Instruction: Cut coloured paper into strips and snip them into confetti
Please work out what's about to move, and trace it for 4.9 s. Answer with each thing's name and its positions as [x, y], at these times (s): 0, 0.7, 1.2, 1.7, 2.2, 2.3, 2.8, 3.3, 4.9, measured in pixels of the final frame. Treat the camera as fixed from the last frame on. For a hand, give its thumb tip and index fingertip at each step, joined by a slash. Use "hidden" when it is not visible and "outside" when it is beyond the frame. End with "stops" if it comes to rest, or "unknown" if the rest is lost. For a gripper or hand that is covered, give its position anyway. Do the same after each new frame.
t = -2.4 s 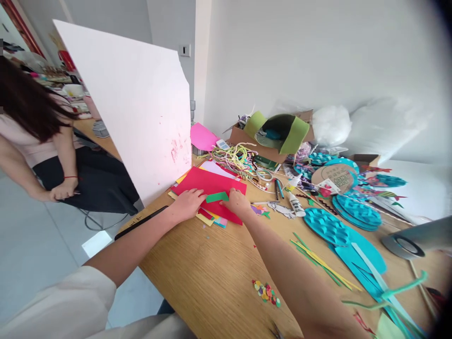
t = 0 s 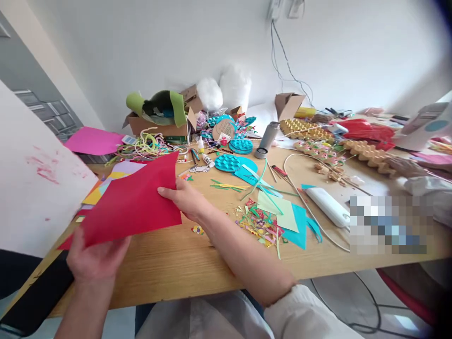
red paper sheet: [131, 202] [149, 184] [192, 191] [207, 181] [162, 176] [158, 176] [159, 177] [152, 193] [184, 178]
red-handled scissors: [230, 248] [230, 248] [230, 248] [230, 248] [230, 248] [230, 248] [230, 247] [272, 233] [255, 167]
left hand: [85, 221]/[107, 205] [118, 209]/[97, 188] [128, 209]/[135, 198] [137, 219]/[160, 202] [162, 196]/[152, 182] [156, 194]/[145, 180] [155, 195]/[146, 180] [126, 184]/[128, 165] [151, 233]/[173, 206]
right hand: [152, 188]/[155, 189] [210, 192]/[208, 182] [230, 187]/[226, 180] [238, 187]/[237, 181] [235, 210]/[231, 207] [235, 247]/[233, 240] [244, 254]/[233, 253] [263, 245]/[264, 241] [235, 167]/[238, 167]

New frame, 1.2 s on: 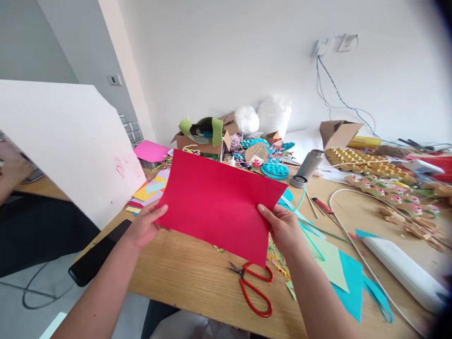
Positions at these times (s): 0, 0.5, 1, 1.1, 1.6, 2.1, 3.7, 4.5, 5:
red paper sheet: [220, 203] [235, 197] [197, 185] [194, 184] [194, 185] [186, 198] [217, 189] [211, 189] [196, 168]
red-handled scissors: [251, 283] [251, 283] [251, 283] [251, 283] [250, 280] [307, 277] [288, 193] [267, 213] [271, 212]
left hand: [168, 206]/[173, 199] [173, 216]/[192, 207] [194, 202]/[188, 188] [190, 199]/[183, 186] [189, 200]/[184, 186] [170, 186]/[173, 171] [184, 228]/[203, 212] [196, 205]/[190, 188] [194, 189]/[187, 180]
right hand: [258, 208]/[255, 200] [267, 210]/[267, 204] [262, 233]/[257, 230] [257, 277]/[255, 268] [267, 291]/[254, 284] [292, 281]/[294, 279] [266, 188]/[269, 189] [255, 208]/[256, 207] [270, 196]/[258, 203]

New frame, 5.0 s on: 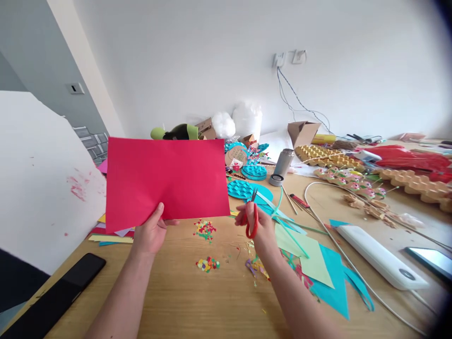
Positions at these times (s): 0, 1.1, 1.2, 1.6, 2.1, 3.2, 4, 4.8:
red-handled scissors: [253, 217] [231, 235] stops
right hand: [247, 202]/[237, 210] [222, 223]/[215, 238] [222, 223]/[215, 238] [221, 224]/[216, 239] [221, 225]/[217, 241] [220, 224]/[218, 240] [218, 226]/[222, 241] [221, 223]/[217, 240]

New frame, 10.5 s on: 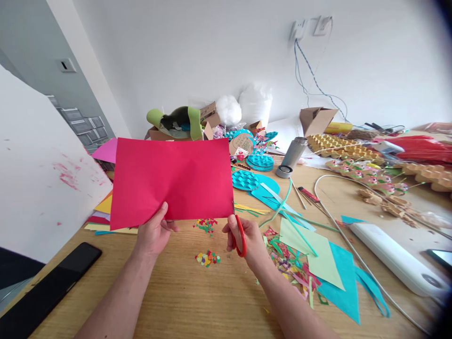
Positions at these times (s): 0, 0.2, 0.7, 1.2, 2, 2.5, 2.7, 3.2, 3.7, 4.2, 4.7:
left hand: [172, 204]/[164, 194] [172, 204]/[164, 194] [172, 205]/[164, 194] [172, 205]/[164, 195] [174, 206]/[167, 198] [174, 206]/[167, 199] [174, 206]/[167, 198] [175, 207]/[168, 199] stops

